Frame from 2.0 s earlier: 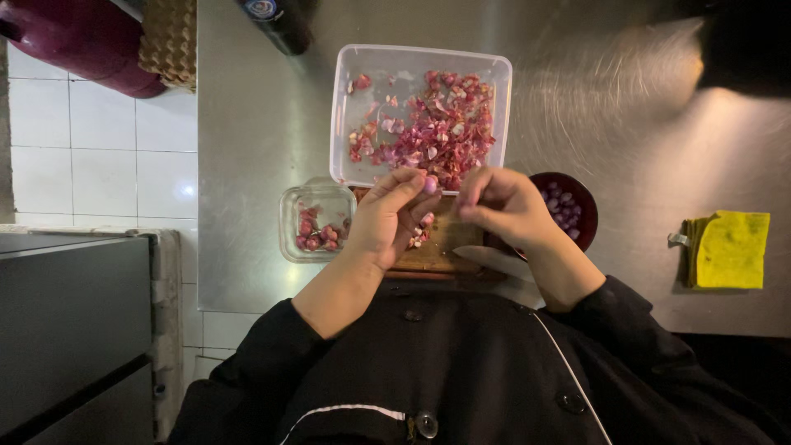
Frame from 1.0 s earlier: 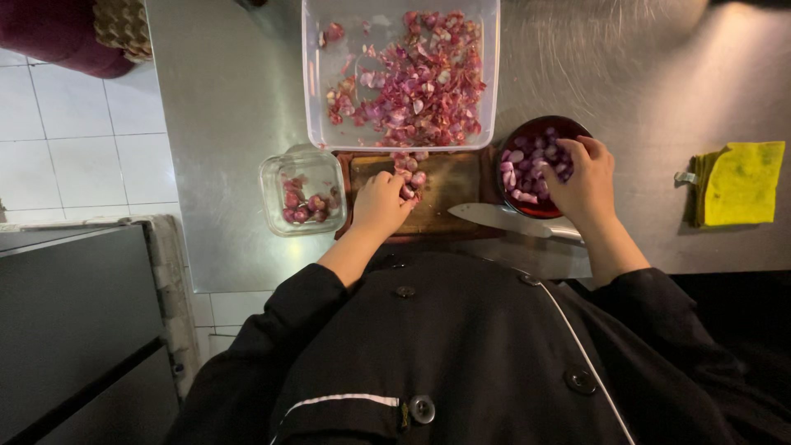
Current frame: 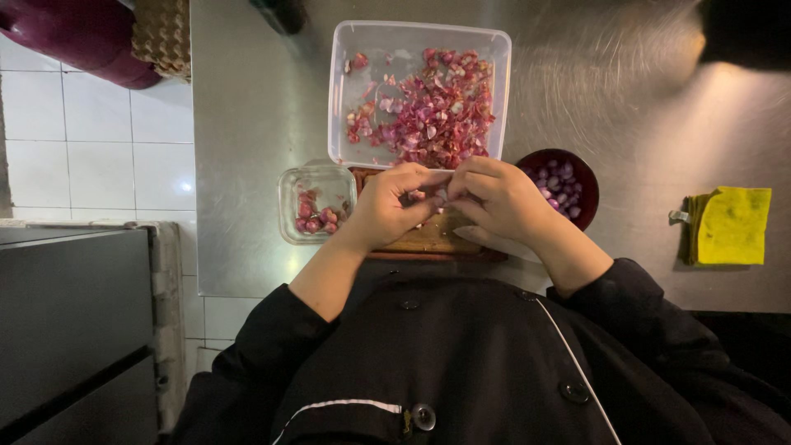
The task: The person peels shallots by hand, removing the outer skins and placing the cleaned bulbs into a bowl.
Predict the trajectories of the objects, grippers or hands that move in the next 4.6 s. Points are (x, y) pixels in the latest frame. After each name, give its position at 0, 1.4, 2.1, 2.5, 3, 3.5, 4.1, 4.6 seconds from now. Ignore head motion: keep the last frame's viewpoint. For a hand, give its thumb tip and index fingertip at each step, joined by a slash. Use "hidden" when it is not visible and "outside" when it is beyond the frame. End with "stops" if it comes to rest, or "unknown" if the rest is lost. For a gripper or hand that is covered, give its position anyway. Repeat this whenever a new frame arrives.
purple shallot: (440, 189) (436, 171) (446, 167) (450, 167) (446, 168) (468, 154) (467, 168) (474, 162)
left hand: (436, 205)/(450, 175) (428, 179)/(438, 158) (432, 177)/(436, 156) (434, 171)/(442, 156) (424, 163)/(432, 160) (387, 187)/(392, 166) (394, 181)/(397, 177) (415, 178)/(411, 163)
right hand: (453, 206)/(455, 195) (440, 186)/(447, 167) (458, 172)/(458, 160) (455, 173)/(454, 159) (459, 171)/(451, 157) (483, 161)/(472, 138) (487, 167)/(465, 155) (496, 159)/(481, 150)

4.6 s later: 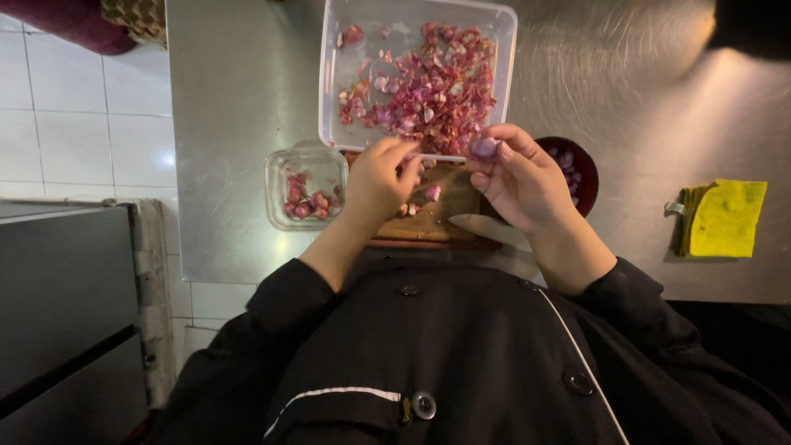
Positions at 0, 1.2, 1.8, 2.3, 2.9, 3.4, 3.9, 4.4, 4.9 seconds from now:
purple shallot: (484, 147) (467, 163) (467, 164) (454, 166) (455, 159) (456, 157) (452, 157) (444, 163) (433, 146)
left hand: (420, 160)/(416, 144) (454, 166)/(471, 147) (448, 165)/(469, 151) (443, 153)/(458, 158) (442, 152)/(454, 148) (457, 170)/(456, 150) (455, 168)/(452, 151) (434, 150)/(438, 147) (418, 140)/(430, 131)
right hand: (508, 145)/(493, 134) (470, 176)/(488, 166) (480, 176)/(485, 167) (476, 185)/(481, 175) (471, 171)/(478, 156) (471, 159)/(474, 157) (468, 168)/(471, 166) (472, 178)/(473, 178) (477, 130)/(486, 116)

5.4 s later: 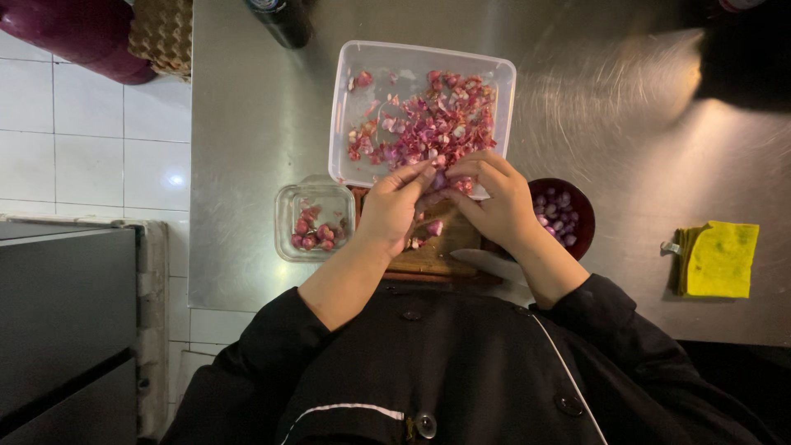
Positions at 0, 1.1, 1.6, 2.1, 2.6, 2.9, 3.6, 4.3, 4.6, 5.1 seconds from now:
purple shallot: (436, 179) (438, 178) (448, 176) (459, 183) (460, 181) (432, 171) (423, 174) (499, 194) (550, 221) hidden
reddish shallot: hidden hidden hidden hidden hidden (425, 238) (425, 238) (419, 232) (416, 229) (444, 221)
left hand: (430, 172)/(441, 162) (427, 168)/(437, 158) (443, 168)/(452, 161) (455, 175)/(463, 168) (443, 175)/(459, 174) (424, 165)/(437, 161) (424, 178)/(417, 164) (424, 225)/(427, 208) (411, 240)/(412, 230) (436, 236)/(441, 205)
right hand: (450, 192)/(452, 171) (445, 190)/(456, 175) (458, 195)/(461, 182) (463, 194)/(473, 184) (472, 195)/(481, 193) (473, 177)/(489, 181) (480, 183)/(494, 127) (485, 197)/(491, 188) (542, 225)/(555, 216) (445, 234)/(450, 210)

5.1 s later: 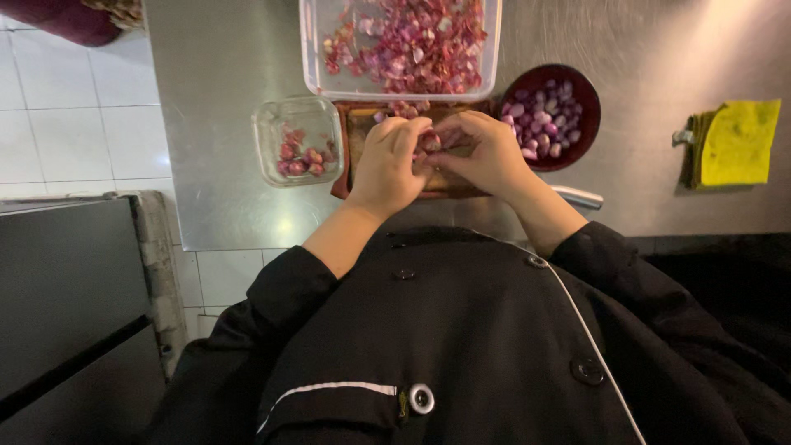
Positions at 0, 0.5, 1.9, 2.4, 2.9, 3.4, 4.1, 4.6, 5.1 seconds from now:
reddish shallot: (429, 141) (406, 100) (401, 54) (408, 72) (423, 80) (420, 95) (431, 84) (429, 95) (433, 108)
small purple shallot clove: hidden hidden hidden hidden hidden hidden (461, 72) (460, 89) (469, 97)
left hand: (426, 162)/(427, 124) (425, 126)/(406, 68) (408, 84)/(410, 38) (415, 92)/(423, 64) (425, 100)/(432, 78) (431, 112)/(423, 92) (433, 94)/(439, 82) (428, 95)/(438, 87) (424, 98)/(436, 91)
right hand: (436, 159)/(439, 129) (421, 115)/(422, 93) (452, 64)/(447, 21) (432, 94)/(428, 65) (440, 99)/(436, 72) (439, 120)/(438, 97) (460, 86)/(467, 59) (448, 110)/(464, 77) (460, 115)/(473, 86)

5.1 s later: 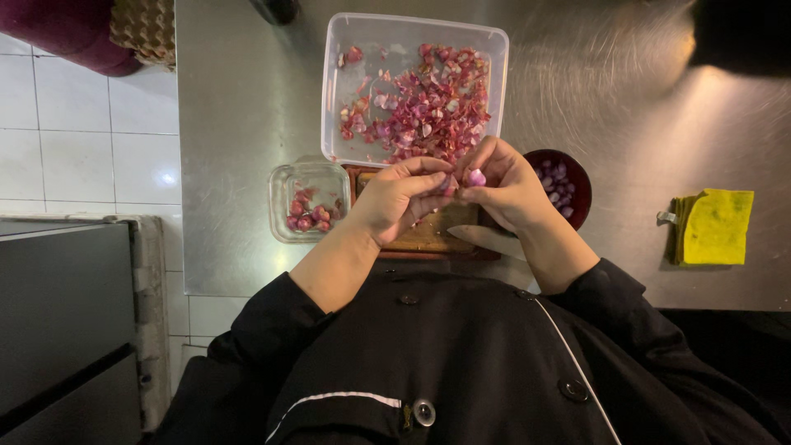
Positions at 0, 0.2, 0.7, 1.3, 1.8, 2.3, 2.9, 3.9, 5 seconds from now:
reddish shallot: (446, 185) (433, 171) (428, 164) (434, 155) (437, 161) (435, 143) (438, 145) (440, 144) (485, 136)
small purple shallot clove: (476, 178) (466, 176) (454, 210) (454, 216) stops
left hand: (435, 172)/(446, 167) (428, 163)/(431, 157) (422, 162)/(424, 153) (429, 156)/(429, 149) (428, 157)/(440, 146) (432, 145)/(440, 138) (434, 140)/(440, 132) (431, 151)/(431, 148) (426, 144)/(413, 156)
right hand: (467, 190)/(479, 168) (457, 185)/(463, 173) (457, 200)/(455, 189) (446, 155)/(444, 152) (454, 155)/(449, 155) (465, 150)/(470, 147) (445, 163)/(447, 131) (446, 159)/(451, 131) (484, 147)/(496, 127)

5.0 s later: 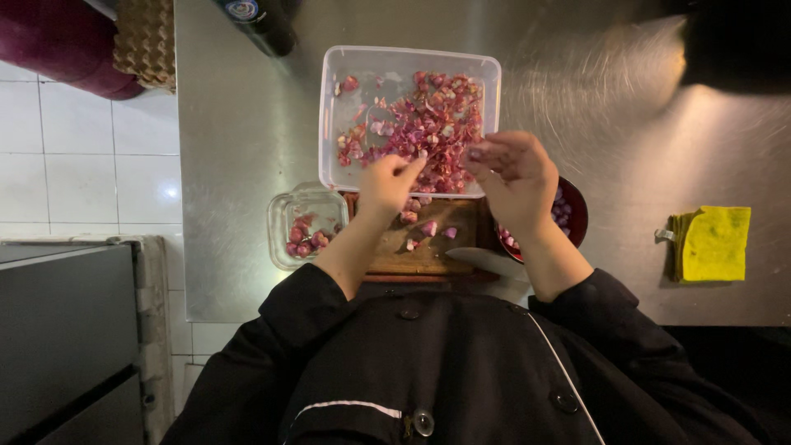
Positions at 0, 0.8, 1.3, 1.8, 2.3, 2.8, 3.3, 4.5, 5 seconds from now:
reddish shallot: (476, 153) (455, 164) (452, 163) (447, 162) (436, 152) (408, 156) (438, 185) hidden hidden
small red shallot: hidden hidden hidden hidden hidden hidden hidden (428, 204) (435, 186)
left hand: (421, 162)/(409, 174) (450, 168)/(456, 158) (445, 163)/(452, 160) (441, 159)/(450, 158) (423, 155)/(432, 150) (400, 154)/(406, 153) (436, 184)/(441, 180) (430, 210)/(421, 193) (419, 183)/(422, 173)
right hand: (475, 164)/(485, 145) (457, 176)/(469, 161) (455, 171)/(464, 156) (449, 169)/(460, 159) (453, 165)/(464, 152) (476, 170)/(474, 154) (466, 194)/(470, 180) (435, 213)/(435, 195) (450, 184)/(450, 179)

